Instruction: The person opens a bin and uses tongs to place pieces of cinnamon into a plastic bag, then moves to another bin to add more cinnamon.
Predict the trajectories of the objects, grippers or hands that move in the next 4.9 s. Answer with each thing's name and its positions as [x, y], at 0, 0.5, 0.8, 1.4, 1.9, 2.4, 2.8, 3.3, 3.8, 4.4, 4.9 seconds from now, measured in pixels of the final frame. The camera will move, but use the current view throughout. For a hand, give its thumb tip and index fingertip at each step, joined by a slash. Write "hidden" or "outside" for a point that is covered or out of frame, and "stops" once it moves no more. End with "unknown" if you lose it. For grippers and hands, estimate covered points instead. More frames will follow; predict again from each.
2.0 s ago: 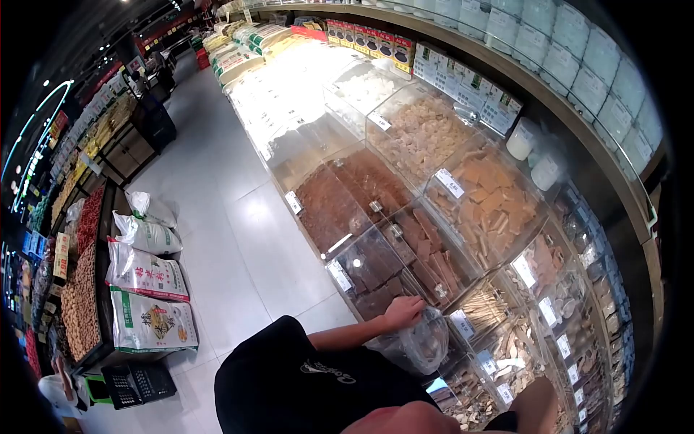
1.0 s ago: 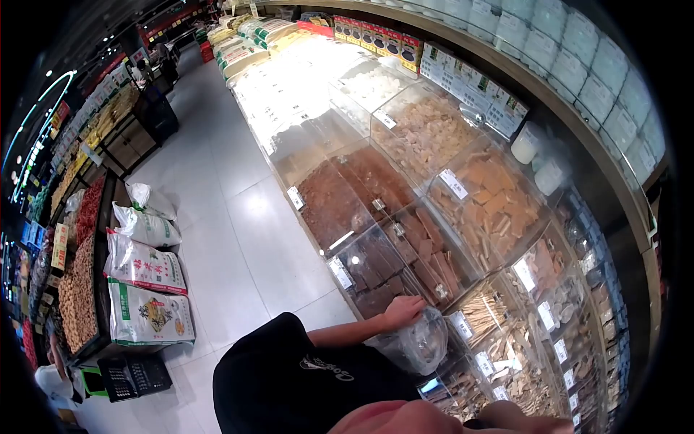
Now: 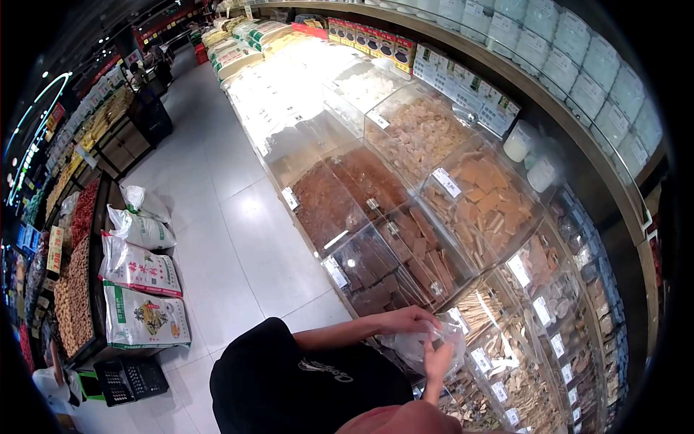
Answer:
clear plastic bag: [423, 345] [413, 355] [430, 379] [411, 351] [409, 353] [426, 362] [420, 355] [423, 373] [440, 404] [407, 405] [371, 397]
left hand: [428, 331]/[438, 330] [449, 339]/[468, 325] outside/[472, 430] [364, 381]/[213, 307] [354, 342]/[228, 322] [420, 362]/[432, 351] [423, 318]/[429, 321] [434, 341]/[441, 341] [424, 414]/[431, 405] [399, 376]/[405, 371] [355, 375]/[356, 375]
right hand: [429, 341]/[450, 331] [406, 365]/[421, 350] [403, 363]/[412, 351] [403, 368]/[414, 352] [401, 369]/[413, 352] [399, 374]/[412, 359] [404, 382]/[418, 372] [409, 405]/[415, 395] [447, 403]/[461, 395] [403, 426]/[406, 417] [425, 408]/[417, 407]

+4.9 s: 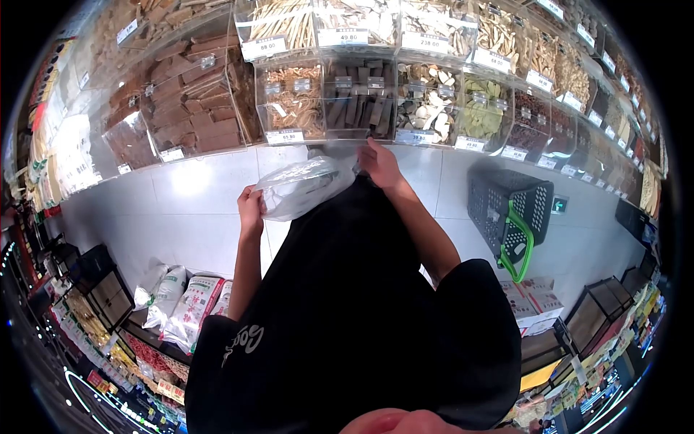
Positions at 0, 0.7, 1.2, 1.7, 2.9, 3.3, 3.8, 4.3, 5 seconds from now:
clear plastic bag: [305, 187] [322, 181] [320, 175] [315, 176] [306, 178] [319, 181] [306, 209] [277, 237] [301, 216]
clear plastic tongs: hidden hidden hidden hidden outside [357, 96] [350, 65] outside [492, 47]
clear hinged bin lid: [359, 113] [350, 51] stops
left hand: [259, 190]/[261, 188] [283, 182]/[286, 178] [287, 174]/[291, 167] [270, 153]/[276, 145] [271, 177]/[273, 168] [289, 179]/[290, 169] [282, 199]/[283, 186] [251, 237]/[250, 229] [269, 215]/[270, 206]
right hand: [371, 138]/[363, 145] [372, 31]/[357, 52] [326, 132]/[328, 131] [340, 198]/[331, 188] [391, 4]/outside [377, 130]/[385, 111] [375, 97]/[387, 70] outside [486, 57]/[484, 52]

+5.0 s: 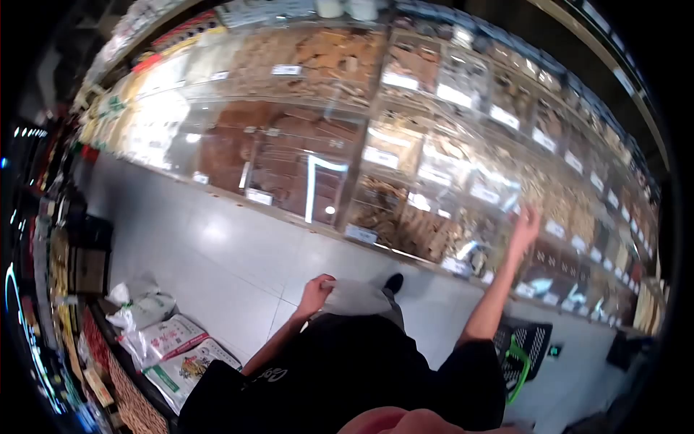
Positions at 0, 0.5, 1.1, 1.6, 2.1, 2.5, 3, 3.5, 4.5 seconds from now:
clear plastic bag: [356, 298] [369, 298] [355, 298] [323, 284] [324, 292] [330, 282] [374, 238] [393, 195] [382, 194]
clear plastic tongs: [528, 201] [455, 119] [450, 217] [417, 256] [408, 242] [416, 246] [438, 244] [409, 213] [400, 216]
cinnamon bark piece: hidden hidden hidden hidden hidden hidden [439, 208] [383, 182] [377, 190]
left hand: [329, 286]/[333, 280] [342, 287]/[345, 282] [325, 287]/[329, 282] [294, 270]/[299, 267] [294, 280]/[299, 277] [297, 270]/[303, 266] [338, 222]/[339, 224] [366, 173]/[372, 187] [352, 176]/[352, 183]
right hand: [523, 207]/[523, 204] [460, 133]/[467, 116] [450, 242]/[461, 238] [411, 277]/[425, 271] [405, 258]/[411, 260] [417, 261]/[420, 260] [433, 278]/[445, 266] [418, 238]/[424, 217] [420, 242]/[422, 215]

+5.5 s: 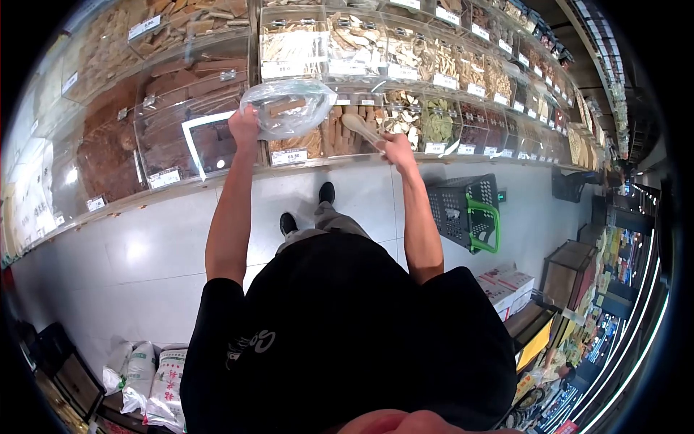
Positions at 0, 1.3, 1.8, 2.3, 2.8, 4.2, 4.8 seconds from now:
clear plastic tongs: [365, 131] [361, 140] [344, 121] [358, 145] [320, 116] [349, 133] [354, 112]
cinnamon bark piece: [286, 106] [281, 104] [281, 103] [281, 104] [274, 106] [276, 95] [275, 94]
cinnamon bark piece: hidden hidden hidden [344, 138] [291, 103] [278, 105] [274, 103]
cinnamon bark piece: hidden hidden hidden hidden hidden [325, 110] [275, 114]
right hand: [377, 143]/[379, 139] [372, 160]/[380, 151] [353, 134]/[358, 129] [369, 160]/[376, 152] [348, 139]/[347, 113] [365, 161]/[372, 143] [370, 137]/[380, 117]

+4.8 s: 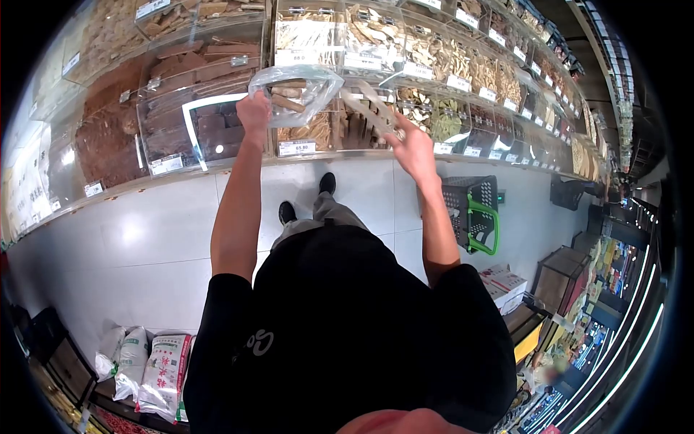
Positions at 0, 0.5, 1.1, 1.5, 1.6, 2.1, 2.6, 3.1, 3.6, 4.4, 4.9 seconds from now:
clear plastic tongs: [371, 110] [371, 134] [317, 93] [371, 113] [399, 132] [386, 129] [320, 91] [407, 145] [397, 139] [398, 146] [378, 140]
cinnamon bark piece: hidden hidden hidden hidden hidden [375, 107] [298, 85] [294, 85] [294, 84] [293, 85] hidden
right hand: [386, 136]/[396, 116] [376, 153]/[385, 147] [336, 113]/[328, 90] [385, 143]/[396, 122] [405, 158]/[417, 146] [394, 152]/[402, 141] [339, 104]/[340, 86] [411, 163]/[420, 156] [397, 161]/[404, 161] [403, 167]/[414, 160] [384, 157]/[390, 155]

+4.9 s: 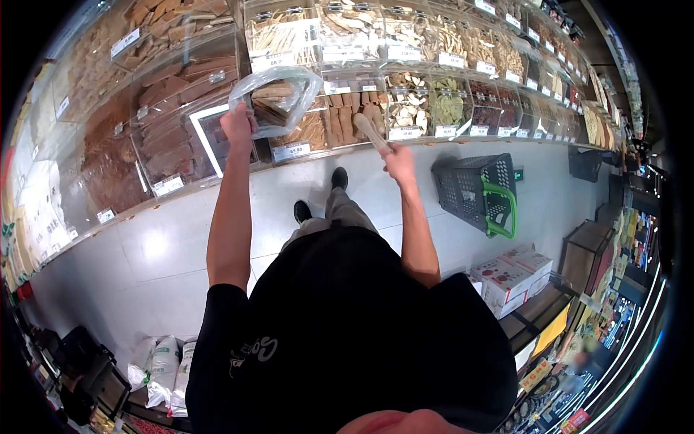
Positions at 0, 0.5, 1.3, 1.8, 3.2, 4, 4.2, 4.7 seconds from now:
clear plastic tongs: [371, 132] [287, 100] [365, 139] [373, 132] [349, 134] [313, 105] [375, 126] [349, 110]
cinnamon bark piece: [372, 116] [267, 103] [274, 102] [273, 101] hidden hidden hidden hidden
right hand: [379, 150]/[386, 146] [307, 115]/[303, 104] [375, 156]/[388, 144] [387, 154]/[395, 143] [359, 150]/[367, 141] [343, 124]/[346, 96] [391, 151]/[399, 135] [356, 127]/[365, 120]

